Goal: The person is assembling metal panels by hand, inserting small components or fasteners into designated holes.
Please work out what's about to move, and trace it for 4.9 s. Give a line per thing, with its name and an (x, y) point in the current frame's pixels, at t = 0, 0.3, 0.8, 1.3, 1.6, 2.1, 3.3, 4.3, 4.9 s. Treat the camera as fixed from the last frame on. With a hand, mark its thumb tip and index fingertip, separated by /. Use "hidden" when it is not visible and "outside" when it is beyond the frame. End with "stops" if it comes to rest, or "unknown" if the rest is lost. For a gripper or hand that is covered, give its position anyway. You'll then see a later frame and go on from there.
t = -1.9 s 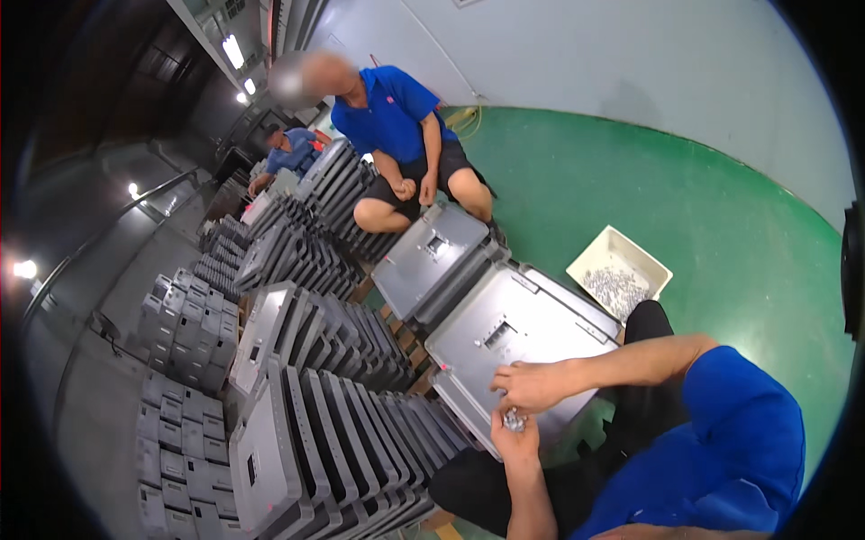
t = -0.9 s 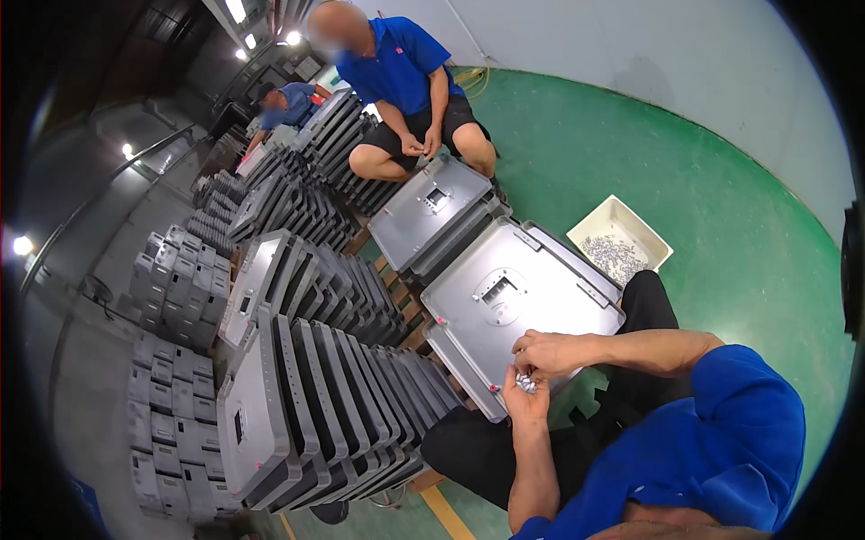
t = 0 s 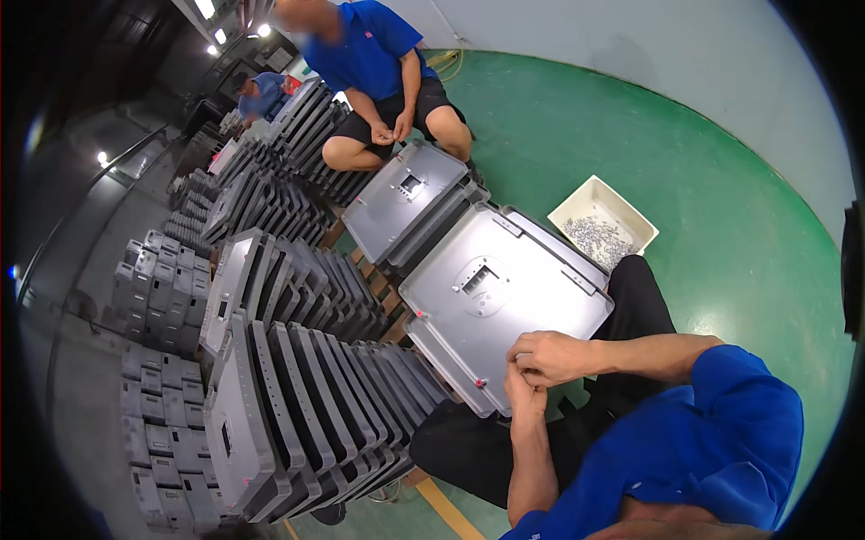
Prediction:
left hand: (510, 355)/(522, 348) (512, 350)/(522, 343) (500, 332)/(516, 346) (508, 332)/(519, 344) (506, 339)/(517, 350) (509, 340)/(520, 349) (512, 337)/(525, 348) (512, 338)/(525, 348) (502, 339)/(514, 340)
right hand: (529, 376)/(524, 366) (525, 375)/(519, 365) (521, 273)/(519, 272) (569, 271)/(569, 272) (591, 267)/(590, 267) (538, 231)/(535, 227) (507, 218)/(503, 219) (508, 219)/(506, 221) (513, 257)/(504, 252)

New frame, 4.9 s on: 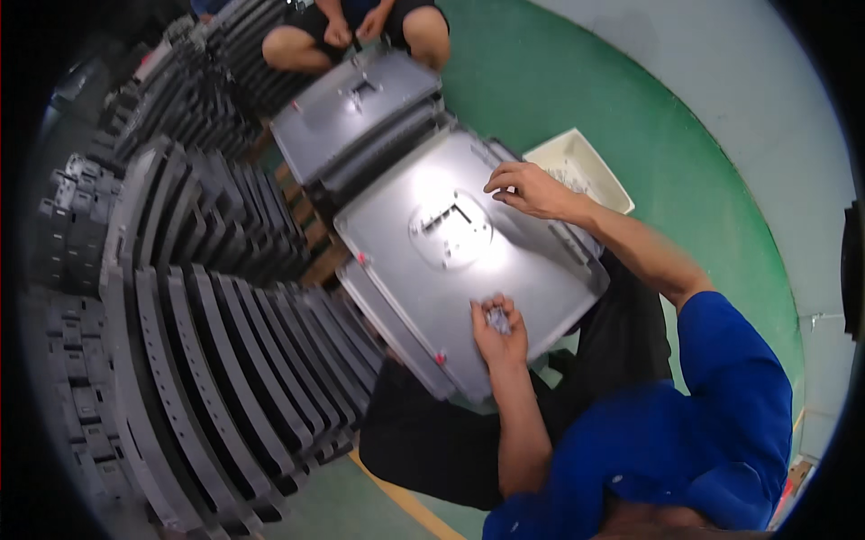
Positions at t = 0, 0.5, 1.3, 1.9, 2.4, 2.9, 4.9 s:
handful of small silver fasteners: (499, 320) (502, 317) (500, 320) (502, 320) (503, 320) (502, 320) (519, 319)
left hand: (469, 301)/(487, 307) (477, 300)/(492, 273) (478, 301)/(490, 307) (480, 300)/(494, 307) (482, 299)/(494, 307) (481, 299)/(494, 307) (499, 301)/(514, 287)
right hand: (502, 200)/(491, 192) (523, 312)/(504, 300) (515, 220)/(509, 214) (499, 156)/(497, 153) (497, 154)/(496, 152) (496, 155)/(494, 153) (546, 322)/(544, 313)

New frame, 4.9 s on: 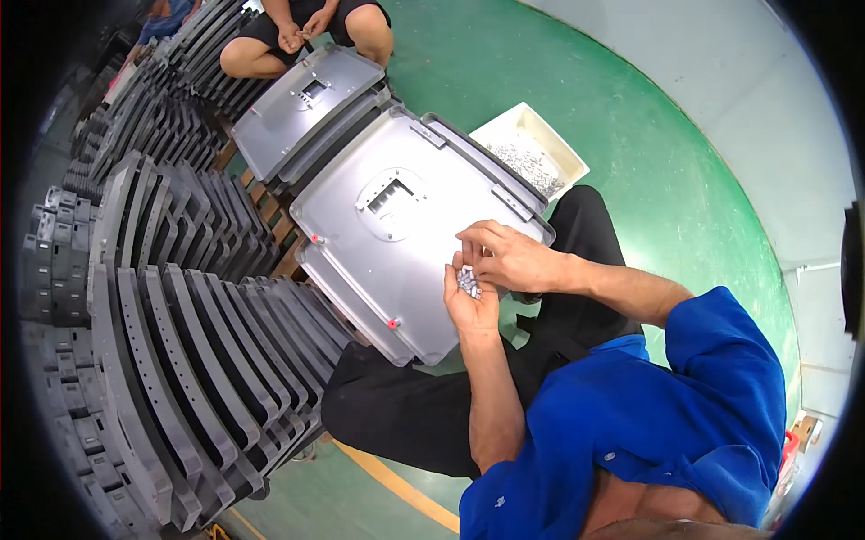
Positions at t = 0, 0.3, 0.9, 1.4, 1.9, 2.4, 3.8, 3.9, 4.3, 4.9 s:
left hand: (445, 265)/(458, 250) (444, 265)/(455, 263) (444, 266)/(454, 265) (444, 266)/(454, 266) (442, 267)/(454, 266) (445, 266)/(455, 266) (446, 264)/(458, 258) (447, 263)/(461, 251) (457, 260)/(474, 238) (458, 264)/(471, 260)
right hand: (488, 277)/(484, 268) (500, 240)/(494, 234) (523, 191)/(521, 185) (519, 198)/(515, 191) (516, 199)/(515, 193) (515, 198)/(514, 193) (516, 201)/(511, 195) (514, 204)/(508, 194) (494, 263)/(477, 253) (522, 211)/(517, 203)

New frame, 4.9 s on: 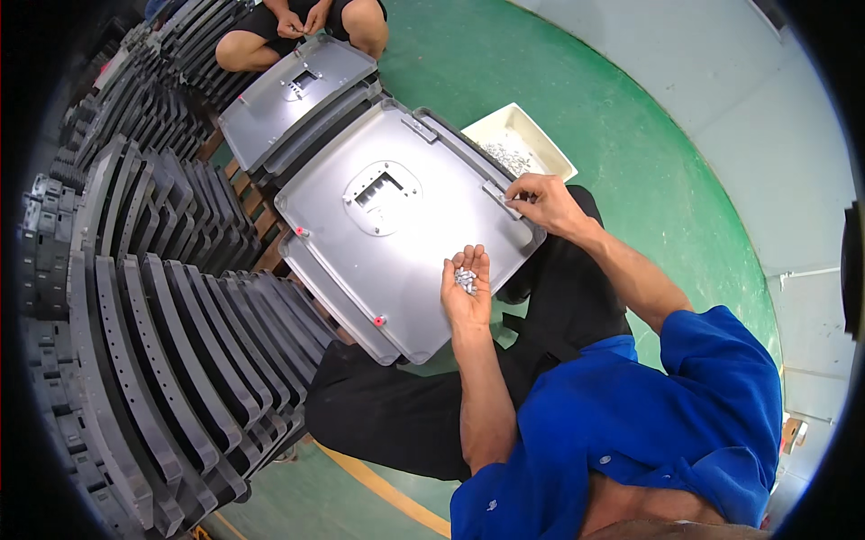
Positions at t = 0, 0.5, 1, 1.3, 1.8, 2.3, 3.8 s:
gray metal panel with cutout and red caps: (92, 386) (92, 386) (92, 386) (92, 386) (92, 386) (92, 386) (106, 422)
handful of small silver fasteners: (465, 281) (465, 281) (465, 281) (464, 282) (465, 289) (476, 298) hidden
left hand: (447, 260)/(460, 256) (446, 261)/(458, 258) (445, 262)/(460, 259) (444, 263)/(458, 264) (441, 265)/(455, 277) (449, 273)/(464, 283) (149, 515)/(156, 523)
right hand: (515, 208)/(511, 200) (515, 205)/(511, 198) (514, 204)/(510, 200) (512, 203)/(509, 202) (512, 202)/(510, 203) (520, 201)/(507, 191) (78, 379)/(108, 325)

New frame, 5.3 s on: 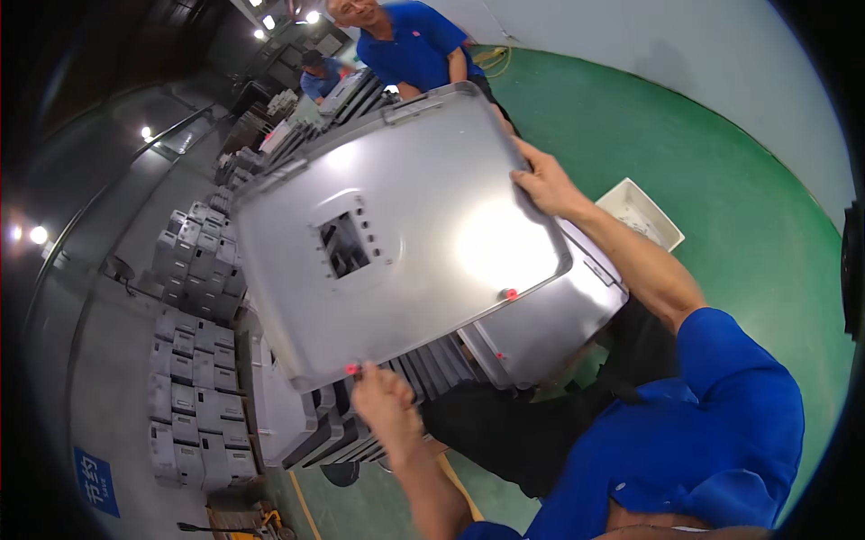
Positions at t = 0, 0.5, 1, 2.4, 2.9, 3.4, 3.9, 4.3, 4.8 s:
gray metal panel with cutout and red caps: (399, 236) (534, 282) (533, 293) (535, 294) (533, 293) (535, 283) (522, 294) stops
handful of small silver fasteners: hidden hidden hidden hidden hidden hidden (551, 321) (543, 334) (545, 343)
left hand: (363, 363)/(378, 387) (528, 365)/(534, 376) (531, 369)/(536, 380) (536, 364)/(541, 376) (544, 361)/(550, 370) (508, 330)/(520, 335) (530, 312)/(538, 311) (533, 324)/(540, 312) (530, 326)/(538, 332)
right hand: (514, 173)/(509, 140) (603, 226)/(585, 200) (591, 236)/(574, 215) (586, 234)/(581, 222) (589, 231)/(585, 222) (574, 218)/(565, 203) (548, 336)/(526, 331) (548, 344)/(541, 339) (541, 270)/(535, 265)

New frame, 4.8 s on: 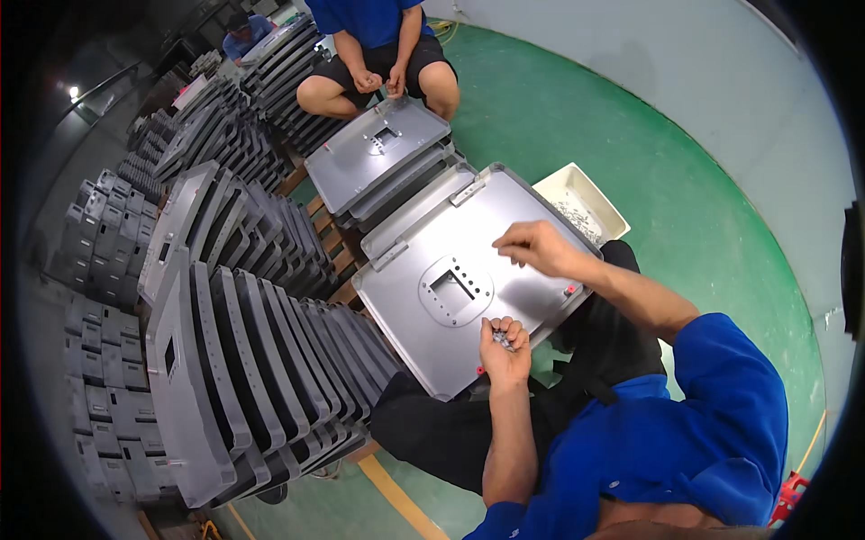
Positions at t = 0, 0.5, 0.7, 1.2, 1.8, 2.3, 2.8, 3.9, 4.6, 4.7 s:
left hand: (483, 319)/(495, 327) (484, 317)/(497, 325) (480, 320)/(494, 328) (484, 318)/(498, 327) (483, 317)/(497, 326) (470, 317)/(485, 303) (469, 315)/(484, 289) (472, 315)/(493, 314) stops
right hand: (505, 253)/(496, 246) (498, 192)/(499, 188) (483, 191)/(483, 189) (475, 185)/(475, 183) (475, 189)/(473, 185) (481, 234)/(471, 224) (504, 318)/(491, 311) (485, 226)/(477, 218) (474, 189)/(468, 186) (474, 190)/(467, 187)

